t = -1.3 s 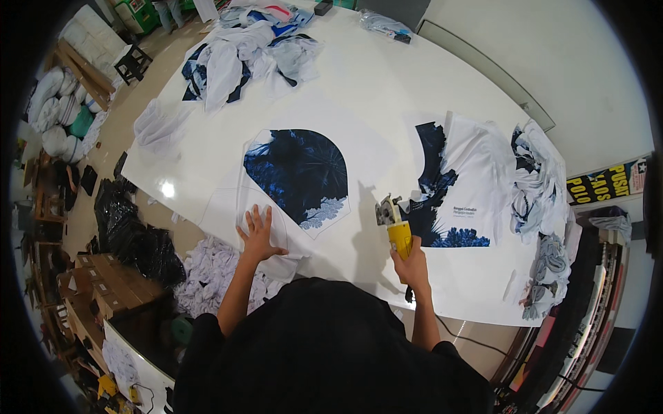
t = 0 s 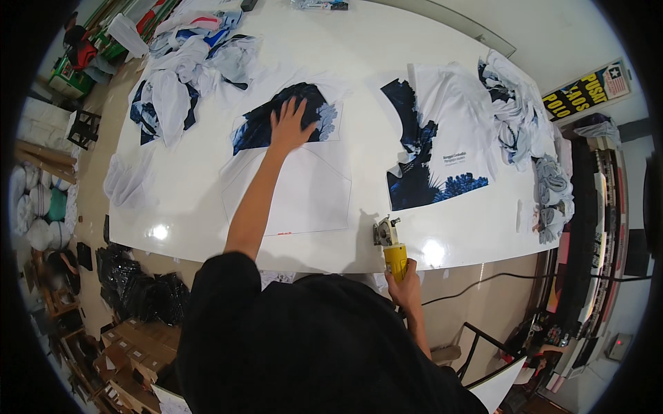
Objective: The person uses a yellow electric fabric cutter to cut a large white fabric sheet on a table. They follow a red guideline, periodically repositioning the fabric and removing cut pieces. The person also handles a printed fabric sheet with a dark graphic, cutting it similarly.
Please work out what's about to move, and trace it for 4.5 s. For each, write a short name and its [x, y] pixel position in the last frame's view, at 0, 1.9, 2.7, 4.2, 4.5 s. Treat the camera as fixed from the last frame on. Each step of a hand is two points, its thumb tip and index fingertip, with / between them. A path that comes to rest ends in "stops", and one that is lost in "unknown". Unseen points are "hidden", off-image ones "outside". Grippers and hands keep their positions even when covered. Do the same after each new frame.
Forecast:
yellow electric fabric cutter: [394, 256] [379, 260] [378, 241] [434, 284] [419, 277]
white fabric panel with red mark: [290, 190] hidden hidden [308, 172] [315, 151]
fabric sleeve panel with dark blue print: [287, 120] hidden hidden [330, 105] [373, 110]
right hand: [388, 273]/[405, 263] [375, 277]/[391, 266] [371, 257]/[388, 248] [422, 297]/[438, 293] [407, 291]/[424, 288]

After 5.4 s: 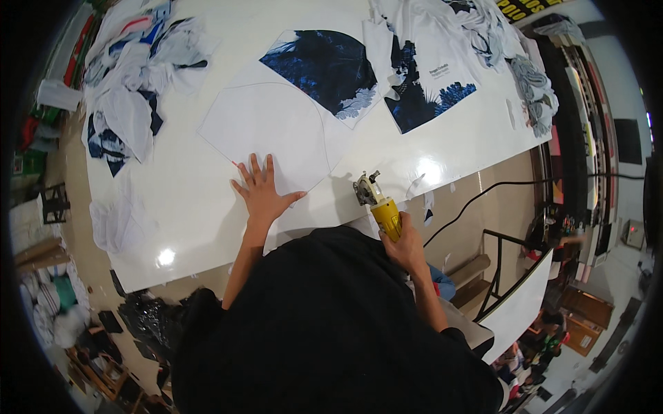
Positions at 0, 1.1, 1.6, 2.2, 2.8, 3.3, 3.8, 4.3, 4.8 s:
yellow electric fabric cutter: [383, 211] [359, 204] [357, 195] [351, 160] [346, 128] [335, 107] [321, 92] [300, 81] [277, 78]
left hand: [302, 196]/[267, 156] [302, 213]/[273, 167] unknown
right hand: [383, 232]/[398, 215] [356, 225]/[374, 208] [353, 217]/[369, 203] [349, 181]/[365, 168] [349, 148]/[361, 131] [345, 125]/[352, 106] [334, 107]/[337, 87] [319, 91]/[315, 73] [298, 84]/[291, 68]

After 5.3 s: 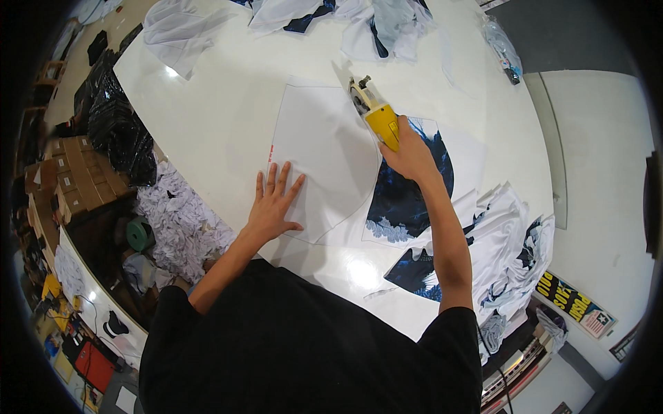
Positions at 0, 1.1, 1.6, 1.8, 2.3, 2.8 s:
yellow electric fabric cutter: [381, 119] [364, 217] [344, 236] [342, 217] [339, 207] [340, 178]
white fabric panel with red mark: hidden [261, 150] [252, 165] stops
right hand: [383, 144]/[399, 126] [357, 240]/[379, 227] [338, 257]/[358, 245] [336, 238]/[356, 228] [334, 230]/[354, 220] [334, 198]/[356, 190]

